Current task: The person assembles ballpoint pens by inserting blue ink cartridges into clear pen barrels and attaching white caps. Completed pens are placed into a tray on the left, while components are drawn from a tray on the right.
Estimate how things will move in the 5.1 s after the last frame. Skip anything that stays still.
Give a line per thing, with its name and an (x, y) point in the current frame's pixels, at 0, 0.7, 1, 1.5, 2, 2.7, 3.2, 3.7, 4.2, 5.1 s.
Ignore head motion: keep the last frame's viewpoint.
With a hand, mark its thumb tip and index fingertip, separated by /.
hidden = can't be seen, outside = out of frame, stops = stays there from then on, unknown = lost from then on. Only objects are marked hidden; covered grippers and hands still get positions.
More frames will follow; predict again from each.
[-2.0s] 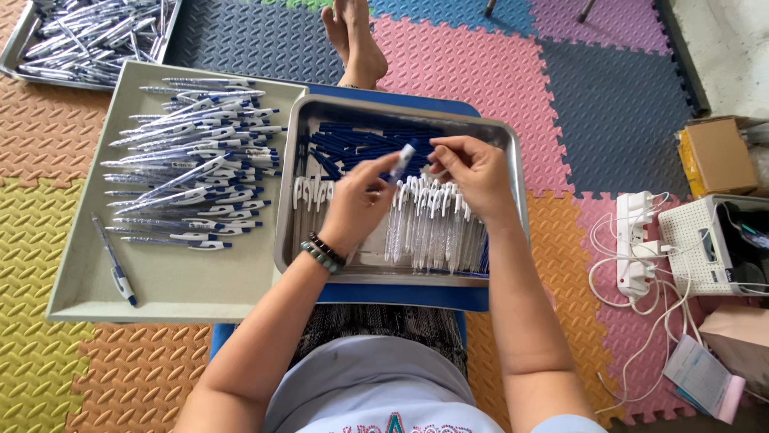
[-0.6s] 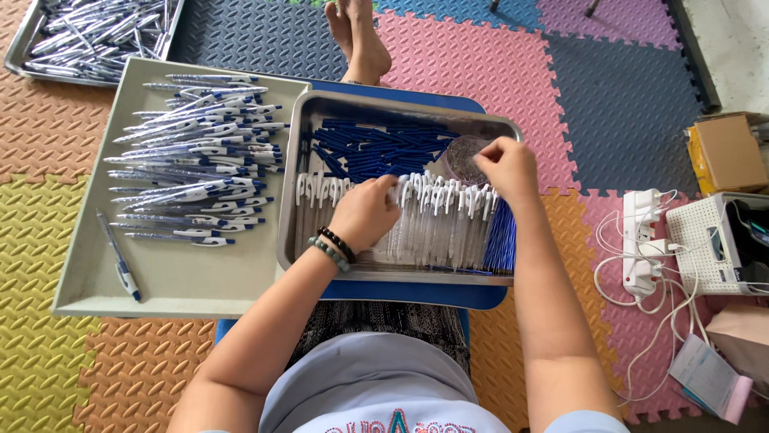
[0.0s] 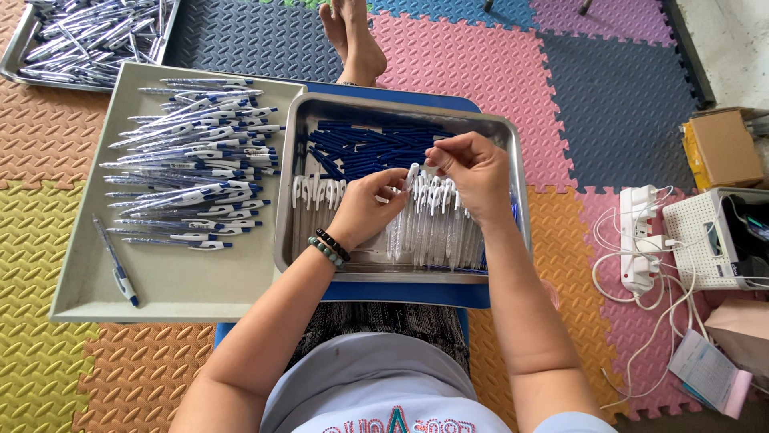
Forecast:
clear pen barrel with white clip: (407, 184) (407, 183) (397, 175) (398, 174) (397, 170) (397, 169) (405, 176) (415, 188) (407, 176) (380, 160)
thin blue ink cartridge: hidden hidden hidden hidden hidden hidden hidden (456, 142) (418, 156) hidden
left hand: (405, 197)/(409, 172) (403, 196)/(408, 170) (399, 185)/(396, 155) (400, 185)/(395, 155) (400, 183)/(395, 153) (400, 182)/(396, 152) (406, 191)/(408, 161) (410, 199)/(421, 173) (408, 190)/(413, 162) (379, 168)/(382, 142)
right hand: (430, 150)/(437, 144) (467, 161)/(469, 156) (504, 210)/(507, 211) (490, 211)/(494, 213) (459, 206)/(456, 206) (477, 210)/(481, 213) (484, 183)/(491, 187) (481, 119)/(486, 114) (419, 143)/(423, 133) (411, 125)/(404, 120)

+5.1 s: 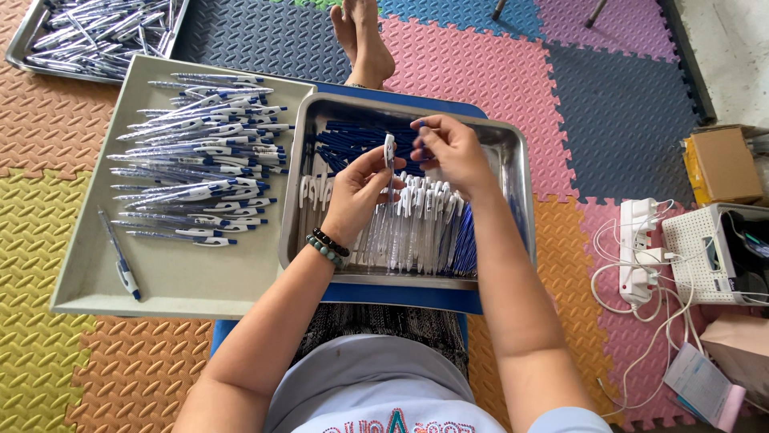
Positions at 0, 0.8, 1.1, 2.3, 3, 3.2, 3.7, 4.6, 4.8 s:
clear pen barrel with white clip: (389, 162) (406, 173) (409, 175) (414, 175) stops
left hand: (388, 170)/(392, 144) (406, 185)/(410, 161) (407, 187)/(412, 163) (410, 186)/(416, 162) (410, 184)/(416, 160) (409, 184)/(415, 161) (409, 184)/(414, 160) (408, 188)/(414, 166) (407, 189)/(414, 167)
right hand: (422, 128)/(415, 123) (430, 133)/(439, 117) (425, 136)/(436, 119) (427, 141)/(430, 129) (425, 142)/(424, 126) (423, 145)/(424, 130) (426, 143)/(429, 138) (424, 153)/(430, 155) (425, 153)/(429, 152)

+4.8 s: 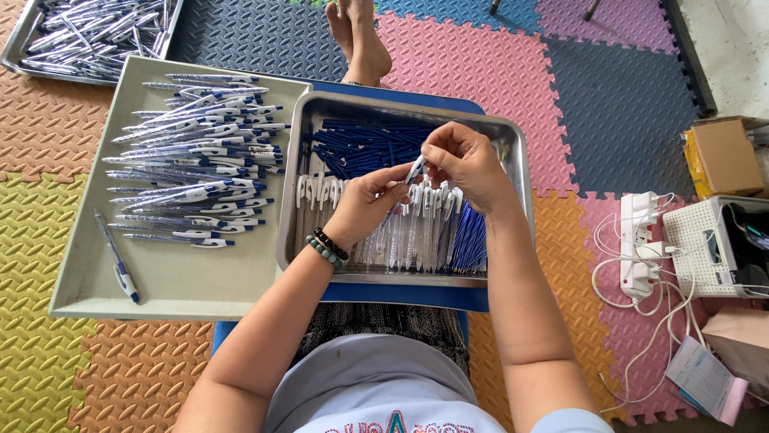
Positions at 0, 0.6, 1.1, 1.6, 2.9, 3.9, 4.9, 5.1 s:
clear pen barrel with white clip: (413, 172) (416, 176) (417, 175) (293, 125) hidden hidden hidden hidden
clear pen barrel with white clip: hidden hidden hidden hidden (407, 184) (417, 183) (420, 189) (421, 192)
left hand: (404, 186)/(410, 164) (406, 190)/(413, 168) (407, 190)/(414, 168) (278, 147)/(290, 123) (410, 194)/(415, 162) (418, 191)/(422, 167) (422, 197)/(426, 172) (422, 199)/(428, 175)
right hand: (421, 151)/(425, 149) (424, 152)/(435, 158) (425, 149)/(439, 158) (462, 148)/(468, 143) (444, 152)/(452, 139) (455, 173)/(458, 169) (518, 144)/(534, 140) (496, 139)/(513, 130)

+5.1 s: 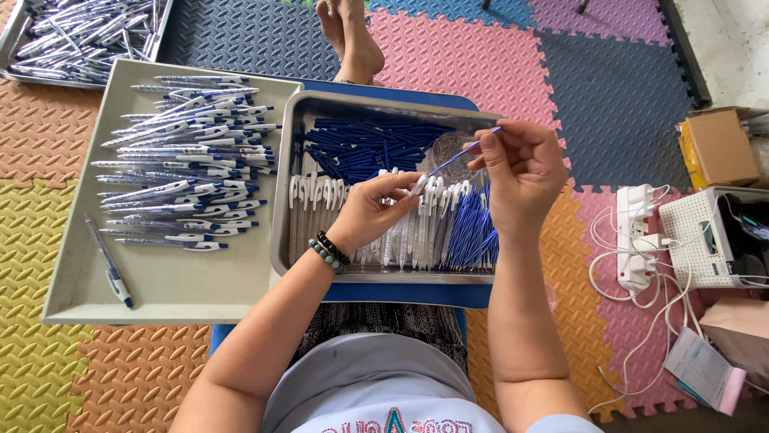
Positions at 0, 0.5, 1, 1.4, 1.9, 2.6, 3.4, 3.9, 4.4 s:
clear pen barrel with white clip: (415, 190) (415, 184) (406, 176) (386, 164) (382, 161) (394, 168) (402, 172) stops
thin blue ink cartridge: (463, 153) (428, 166) hidden hidden hidden hidden hidden hidden hidden
left hand: (416, 197)/(421, 172) (416, 199)/(417, 171) (412, 187)/(411, 158) (390, 169)/(382, 136) (387, 169)/(378, 138) (399, 176)/(397, 152) stops
right hand: (487, 135)/(504, 126) (433, 154)/(439, 147) (424, 151)/(424, 152) (409, 141)/(407, 140) (402, 138)/(407, 136) (414, 141)/(420, 141) (411, 141)/(417, 122) (410, 150)/(414, 131) (408, 149)/(407, 147)

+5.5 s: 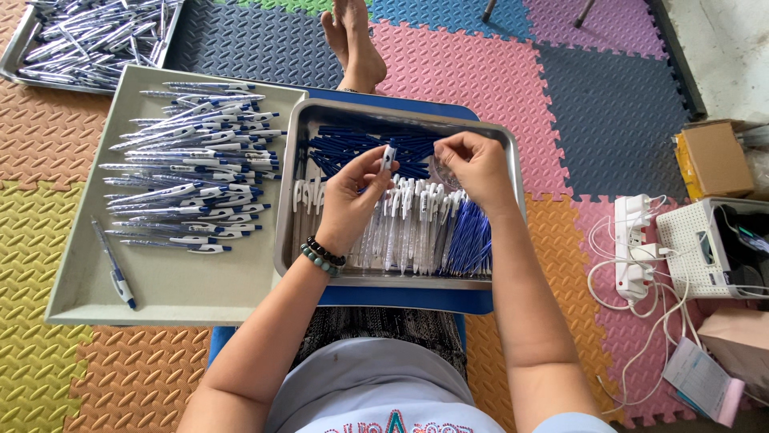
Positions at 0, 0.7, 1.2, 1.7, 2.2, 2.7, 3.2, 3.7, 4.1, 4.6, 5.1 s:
clear pen barrel with white clip: hidden hidden (383, 195) (381, 189) (405, 174) (401, 176) (403, 175) (403, 176) (407, 179) stops
left hand: (389, 172)/(386, 147) (218, 157)/(227, 138) (379, 224)/(373, 207) (381, 216)/(375, 195) (410, 194)/(406, 174) (404, 189)/(399, 173) (405, 188)/(401, 173) (405, 189)/(401, 174) (407, 192)/(405, 176) (410, 193)/(410, 175) (411, 189)/(408, 170)
right hand: (435, 147)/(438, 145) (438, 165)/(439, 161) (469, 171)/(468, 166) (457, 172)/(456, 163) (449, 169)/(452, 164) (450, 172)/(454, 168) (448, 168)/(457, 170) (456, 174)/(468, 161) (446, 154)/(449, 141) (422, 159)/(430, 151) (482, 195)/(484, 193)

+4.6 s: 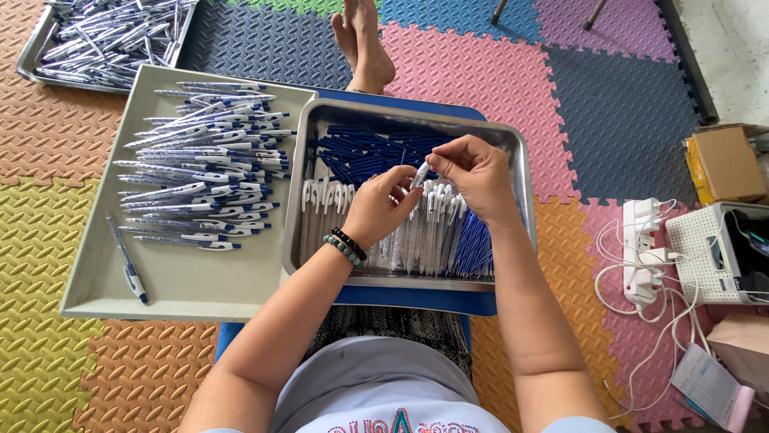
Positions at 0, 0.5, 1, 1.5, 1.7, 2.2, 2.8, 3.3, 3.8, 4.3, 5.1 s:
clear pen barrel with white clip: (417, 179) (417, 176) (411, 173) (423, 187) (425, 187) (418, 178) (392, 161) (401, 168) (402, 177) (410, 175) (410, 172)
thin blue ink cartridge: hidden hidden (487, 218) (471, 149) (457, 156) hidden hidden hidden hidden hidden hidden
dark blue pen plunger: hidden hidden hidden hidden hidden hidden hidden (432, 141) (435, 158) (433, 149) (422, 144)
left hand: (417, 192)/(416, 174) (418, 189)/(415, 170) (411, 185)/(415, 162) (422, 198)/(427, 173) (423, 198)/(427, 173) (418, 191)/(421, 165) (397, 170)/(394, 149) (401, 178)/(402, 155) (402, 185)/(412, 164) stops
right hand: (428, 158)/(437, 150) (488, 195)/(490, 194) (483, 201)/(483, 201) (502, 126)/(516, 123) (476, 132)/(488, 127) (433, 153)/(436, 157) (432, 171)/(432, 163) (442, 147)/(445, 139) (444, 155)/(443, 150) (436, 140)/(439, 126) (418, 146)/(426, 130)

